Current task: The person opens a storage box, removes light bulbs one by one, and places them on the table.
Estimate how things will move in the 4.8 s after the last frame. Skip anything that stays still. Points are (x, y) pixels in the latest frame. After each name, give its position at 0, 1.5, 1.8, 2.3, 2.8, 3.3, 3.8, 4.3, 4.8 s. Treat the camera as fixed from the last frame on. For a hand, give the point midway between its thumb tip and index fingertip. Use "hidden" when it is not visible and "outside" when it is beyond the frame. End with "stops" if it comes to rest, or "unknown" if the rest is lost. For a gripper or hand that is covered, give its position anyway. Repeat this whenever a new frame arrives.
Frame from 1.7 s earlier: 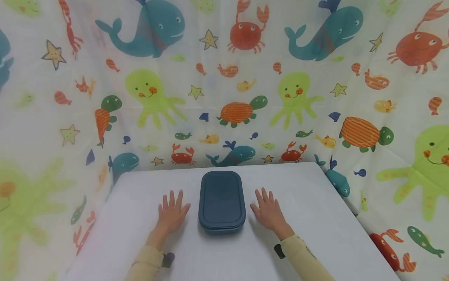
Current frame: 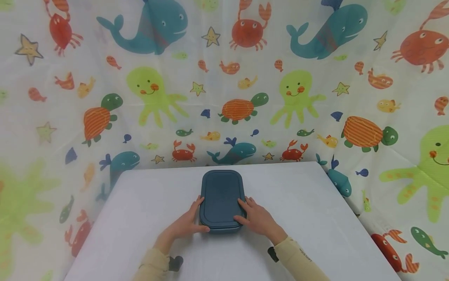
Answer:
dark blue box lid: (222, 198) (202, 198) (192, 200) (177, 207) (171, 214) (169, 216) (171, 219) stops
right hand: (233, 210) (212, 218) (202, 220) (186, 227) (180, 234) (177, 237) (181, 242) (182, 240) (198, 216)

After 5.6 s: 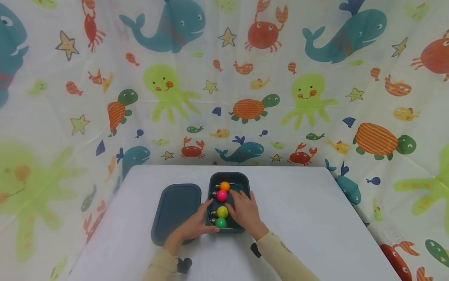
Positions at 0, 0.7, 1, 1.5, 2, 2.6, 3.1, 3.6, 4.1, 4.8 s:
orange light bulb: (224, 187) (224, 187) (224, 187) (224, 187) (224, 187) (223, 185) (223, 183) (225, 182) (241, 171) (274, 181)
right hand: (224, 200) (227, 192) (228, 185) (228, 182) (227, 182) (225, 183) (222, 183) (224, 181) (240, 169) (274, 179)

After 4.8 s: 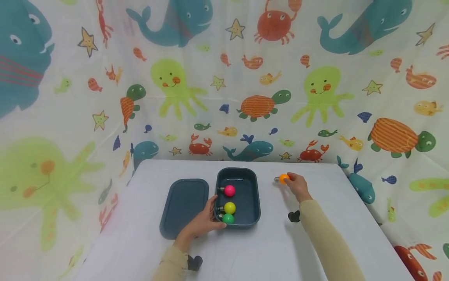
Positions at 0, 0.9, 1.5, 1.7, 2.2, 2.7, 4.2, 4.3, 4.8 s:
right hand: (284, 177) (286, 181) (286, 176) (279, 172) (252, 165) (234, 173) (227, 190) stops

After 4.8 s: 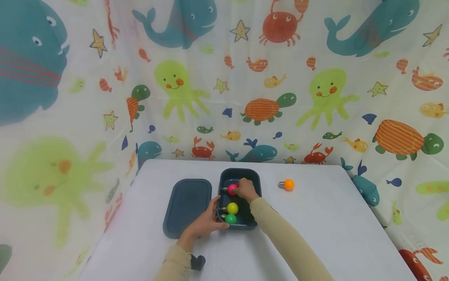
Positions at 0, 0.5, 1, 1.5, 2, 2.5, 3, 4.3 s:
pink light bulb: (232, 190) (236, 177) (255, 166) (281, 172) (298, 188) (300, 192) (300, 195) (307, 197)
right hand: (230, 192) (234, 178) (254, 167) (280, 172) (296, 189) (298, 193) (298, 195) (267, 185)

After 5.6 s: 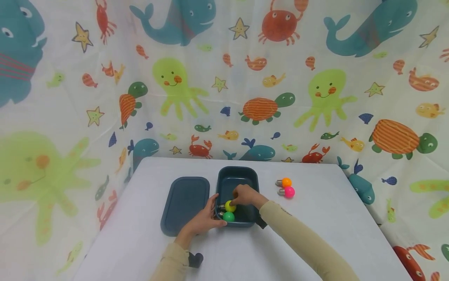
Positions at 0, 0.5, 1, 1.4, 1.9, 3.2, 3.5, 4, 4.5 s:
yellow light bulb: (229, 206) (229, 206) (231, 202) (244, 191) (271, 185) (294, 205) stops
right hand: (227, 203) (225, 206) (229, 203) (241, 192) (270, 185) (294, 205) (292, 203) (292, 203) (293, 194)

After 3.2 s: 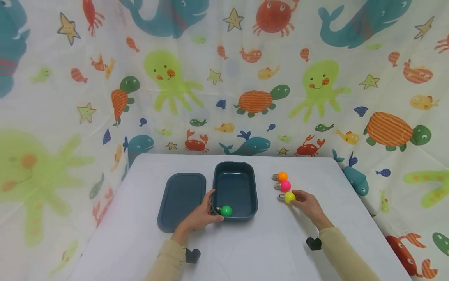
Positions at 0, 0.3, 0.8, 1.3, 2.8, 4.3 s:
right hand: (288, 198) (287, 196) (287, 196) (287, 188) (224, 182) (220, 210)

